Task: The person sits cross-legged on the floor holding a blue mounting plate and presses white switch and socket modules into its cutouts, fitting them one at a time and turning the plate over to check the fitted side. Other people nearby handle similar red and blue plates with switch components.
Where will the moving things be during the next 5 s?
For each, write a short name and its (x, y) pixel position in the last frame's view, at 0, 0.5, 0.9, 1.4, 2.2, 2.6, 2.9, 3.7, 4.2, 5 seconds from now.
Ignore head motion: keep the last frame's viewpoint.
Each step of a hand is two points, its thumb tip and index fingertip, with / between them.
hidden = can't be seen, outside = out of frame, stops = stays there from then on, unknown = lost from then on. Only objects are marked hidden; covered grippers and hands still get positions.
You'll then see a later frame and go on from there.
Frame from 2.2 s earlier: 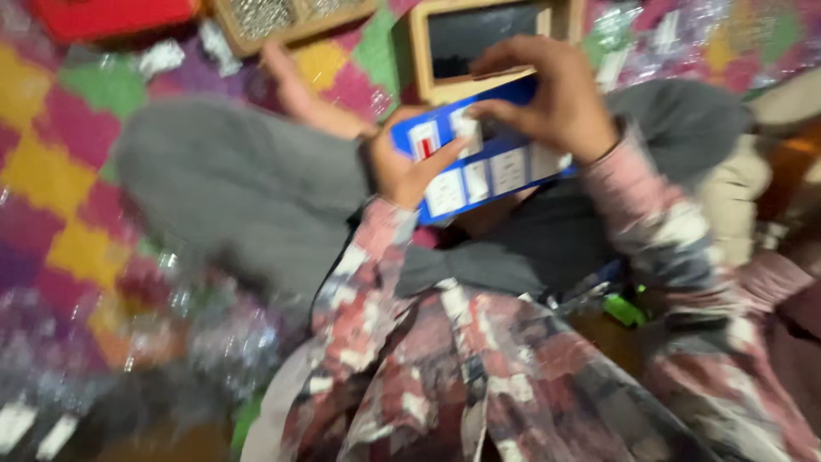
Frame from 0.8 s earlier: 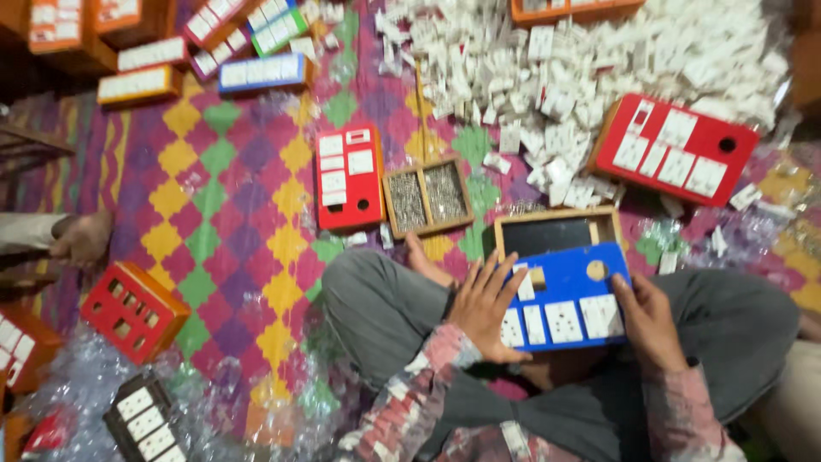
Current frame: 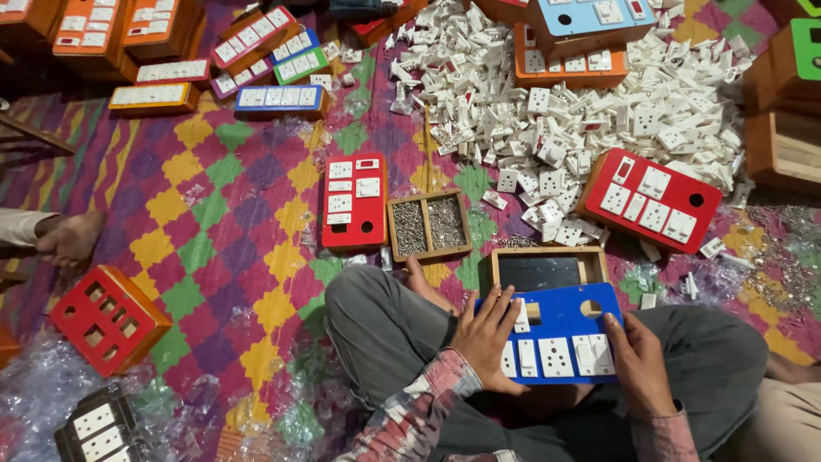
blue switch mounting plate: (552, 335) (566, 323) (468, 290) (417, 267) (434, 287) (439, 299) (434, 292) (437, 296) (437, 299) (439, 320)
left hand: (524, 390)/(515, 299) (538, 392)/(504, 304) (462, 342)/(476, 297) (404, 317)/(432, 267) (407, 334)/(451, 305) (412, 346)/(450, 320) (412, 336)/(463, 302) (413, 333)/(463, 297) (412, 335)/(463, 297) (412, 341)/(465, 304)
right hand: (610, 318)/(595, 313) (649, 289)/(614, 289) (488, 224)/(487, 224) (428, 220)/(430, 215) (492, 296)/(493, 289) (479, 309)/(483, 302) (456, 349)/(463, 342) (481, 361)/(480, 361) (482, 396)/(482, 387) (518, 406)/(520, 401)

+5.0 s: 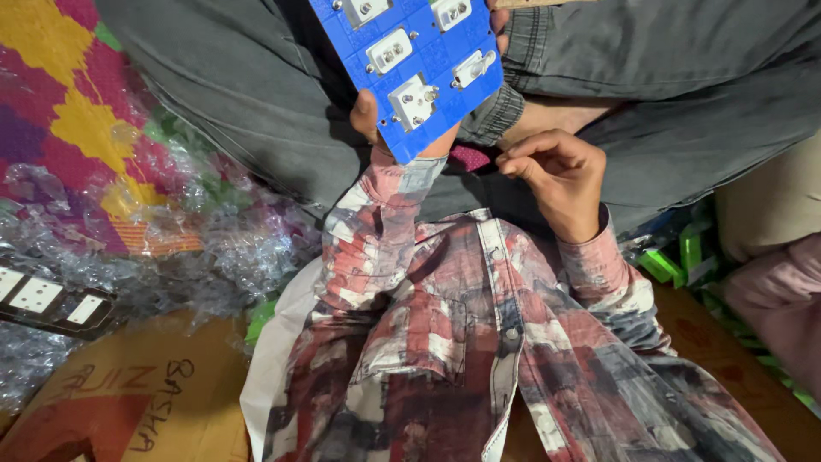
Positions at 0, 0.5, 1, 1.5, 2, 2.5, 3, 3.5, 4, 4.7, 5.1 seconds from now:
blue switch mounting plate: (404, 45) (407, 19) outside hidden hidden hidden hidden hidden hidden outside outside
left hand: (360, 99)/outside (362, 100)/outside (359, 101)/(419, 31) unknown
right hand: (513, 156)/(517, 150) (531, 83)/(532, 68) (501, 3)/outside (499, 2)/outside outside (501, 3)/outside (497, 6)/outside (507, 2)/outside (507, 2)/outside (491, 33)/outside (491, 31)/(521, 3)

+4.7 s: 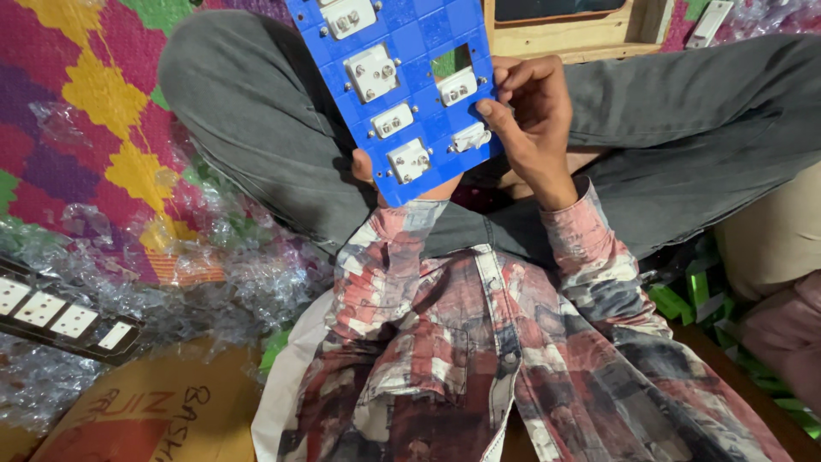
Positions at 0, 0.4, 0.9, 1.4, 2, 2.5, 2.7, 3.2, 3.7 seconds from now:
right hand: (477, 105)/(498, 77) (477, 104)/(501, 83) (480, 103)/(497, 79) (479, 110)/(508, 96) (477, 115)/(501, 92) (479, 116)/(510, 95) (473, 116)/(501, 87) (476, 115)/(506, 85) (478, 113)/(516, 98)

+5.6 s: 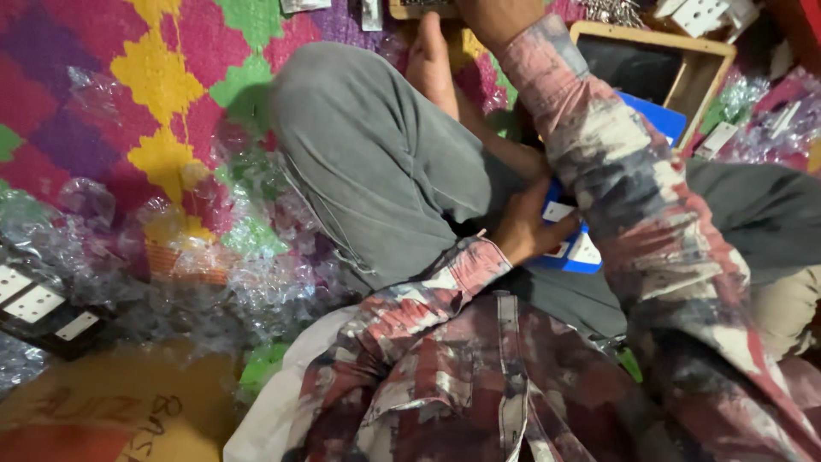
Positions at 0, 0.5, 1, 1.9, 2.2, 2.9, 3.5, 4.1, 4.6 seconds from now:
blue switch mounting plate: (603, 186) (600, 187) (608, 191) (616, 200) (613, 199) stops
left hand: (574, 218)/(562, 183) (579, 212)/(565, 166) (574, 217)/(574, 184) (585, 226)/(588, 198) (582, 225)/(583, 200) (580, 222)/(579, 199) stops

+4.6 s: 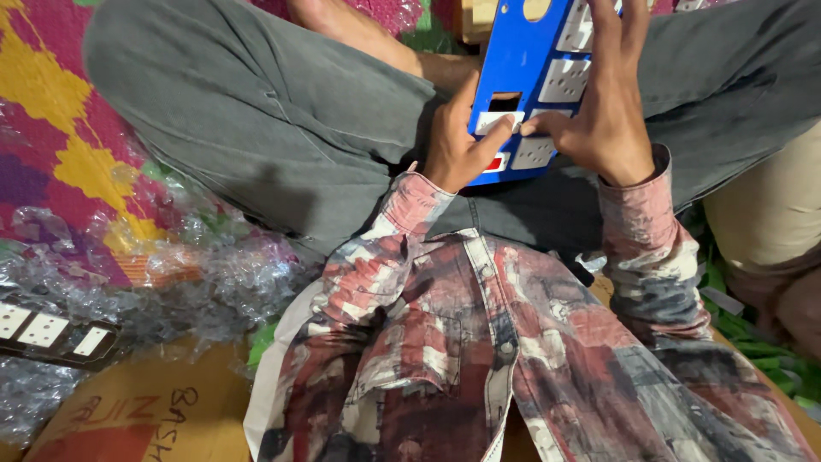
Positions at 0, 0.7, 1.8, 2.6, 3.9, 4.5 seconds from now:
right hand: (531, 120)/outside (530, 120)/(588, 5) (525, 114)/(566, 40) (525, 121)/(534, 118) (523, 122)/(525, 116) (527, 123)/(533, 130)

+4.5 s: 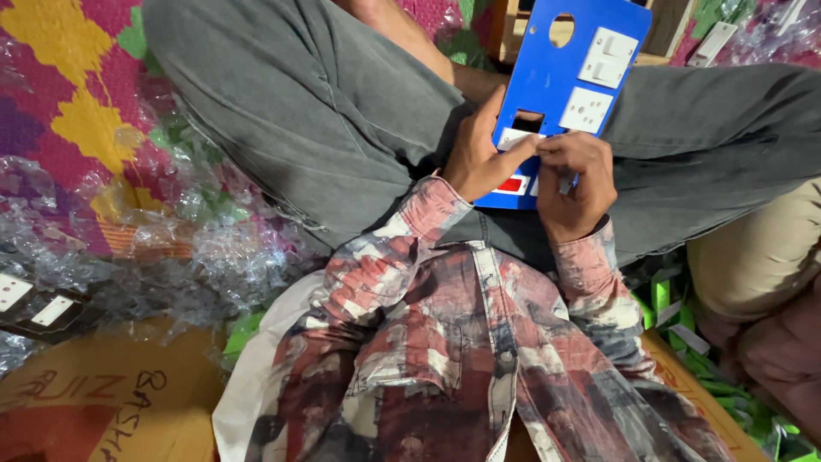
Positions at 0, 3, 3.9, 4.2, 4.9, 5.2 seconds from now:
blue switch mounting plate: (561, 103) (551, 85) (569, 102) (562, 101) (554, 111) (553, 113)
left hand: (538, 136)/(530, 98) (535, 127)/(515, 102) (539, 138)/(532, 95) (532, 134)/(528, 98) (523, 137)/(524, 97) (522, 137)/(522, 96)
right hand: (548, 150)/(555, 158) outside (547, 147)/(556, 142) (539, 143)/(553, 145) (523, 194)/(543, 147) (523, 195)/(535, 152)

